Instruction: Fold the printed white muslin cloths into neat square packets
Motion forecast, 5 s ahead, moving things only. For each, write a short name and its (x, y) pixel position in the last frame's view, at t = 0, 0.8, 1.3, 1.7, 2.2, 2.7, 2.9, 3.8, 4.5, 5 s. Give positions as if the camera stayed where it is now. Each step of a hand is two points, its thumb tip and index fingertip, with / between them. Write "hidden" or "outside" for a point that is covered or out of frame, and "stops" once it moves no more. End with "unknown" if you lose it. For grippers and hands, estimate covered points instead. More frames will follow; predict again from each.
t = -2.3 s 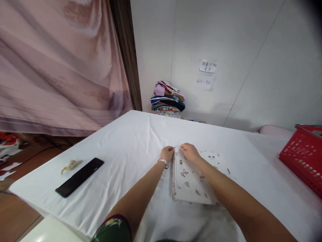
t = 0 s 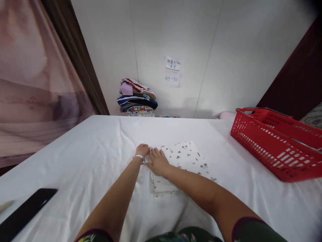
left hand: (149, 148)/(150, 147) (153, 165)/(152, 159) (159, 183)/(155, 177) (169, 191)/(167, 179) (169, 182)/(169, 179) (193, 187)/(195, 188) (198, 185)/(199, 183) (211, 178)/(212, 177) stops
right hand: (146, 163)/(149, 151) (209, 165)/(207, 160) (206, 168)/(206, 161) (208, 177)/(206, 165) (206, 178)/(198, 174) (208, 177)/(201, 176) (213, 179)/(205, 171) (217, 180)/(212, 167) (218, 180)/(212, 169) (216, 182)/(215, 178)

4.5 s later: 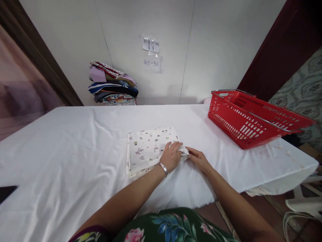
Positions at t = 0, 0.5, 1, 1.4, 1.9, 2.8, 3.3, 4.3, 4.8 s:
left hand: (181, 155)/(181, 156) (182, 154)/(182, 154) (184, 158)/(184, 157) (161, 167)/(166, 159) (124, 172)/(125, 173) (131, 167)/(127, 172) (135, 164)/(130, 169) (132, 168)/(129, 169) (134, 170)/(130, 168)
right hand: (188, 155)/(185, 148) (187, 157)/(187, 154) stops

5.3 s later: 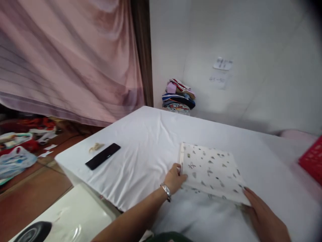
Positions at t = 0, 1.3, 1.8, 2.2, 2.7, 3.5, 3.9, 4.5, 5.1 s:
folded printed white muslin cloth: (211, 172) (214, 174) (211, 173) (211, 169) (199, 157) (201, 159) (202, 159) (201, 159) (196, 159)
left hand: (185, 176)/(182, 169) (186, 172)/(180, 164) (190, 151)/(183, 148) (190, 149)/(185, 144) (180, 141)/(173, 137) (180, 146)/(176, 141) (179, 148)/(174, 143) (178, 150)/(175, 147) (178, 148)/(175, 144)

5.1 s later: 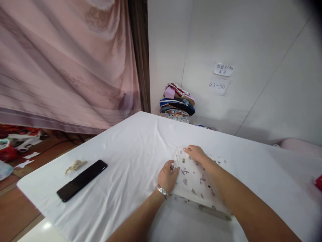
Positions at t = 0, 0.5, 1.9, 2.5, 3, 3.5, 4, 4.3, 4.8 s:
folded printed white muslin cloth: (200, 182) (198, 181) (202, 180) (203, 180) (204, 181) (204, 180) (203, 179) (206, 183) (206, 183)
left hand: (177, 169)/(174, 162) (177, 171)/(174, 165) (180, 152)/(178, 154) (180, 150)/(178, 152) (182, 152)/(177, 157) (178, 163)/(174, 165) (178, 173)/(173, 169) (184, 195)/(183, 182) (182, 191)/(185, 188)
right hand: (184, 149)/(189, 153) (184, 150)/(189, 154) (218, 162)/(215, 158) (226, 171)/(227, 165) (226, 169)/(229, 165) (233, 188)/(238, 181) (237, 194)/(239, 185) (244, 221)/(238, 204) (235, 214)/(226, 204)

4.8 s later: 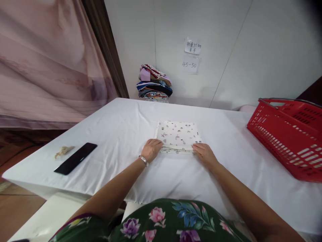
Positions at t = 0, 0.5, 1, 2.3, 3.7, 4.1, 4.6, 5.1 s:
folded printed white muslin cloth: (178, 137) (177, 136) (178, 136) (179, 144) (176, 149) (175, 149) (177, 148) (180, 143)
left hand: (162, 145)/(164, 144) (162, 143)/(167, 141) (161, 146)/(166, 146) (150, 146)/(159, 142) (154, 154)/(162, 146) (153, 155)/(162, 146) (150, 140)/(150, 137) (155, 144)/(153, 140)
right hand: (196, 149)/(191, 147) (194, 147)/(190, 145) (199, 151)/(190, 146) (193, 159)/(196, 152) (160, 132)/(161, 125) (171, 133)/(171, 127) (199, 142)/(202, 137) (198, 133)/(201, 128)

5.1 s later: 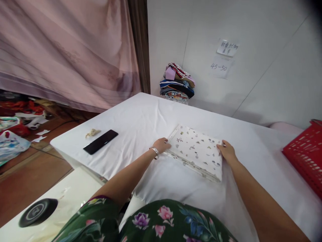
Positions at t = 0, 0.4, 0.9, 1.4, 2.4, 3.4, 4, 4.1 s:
left hand: (170, 145)/(168, 141) (173, 151)/(173, 144) (175, 149)/(177, 148) (171, 149)/(176, 148) (174, 147)/(174, 150) (176, 147)/(175, 149) (178, 142)/(177, 144) (177, 143)/(177, 145)
right hand: (218, 144)/(222, 139) (202, 165)/(199, 159) (201, 164)/(196, 160) (200, 167)/(195, 163) (199, 158)/(198, 162) (201, 156)/(199, 159) (199, 155)/(198, 159) (200, 153)/(199, 156)

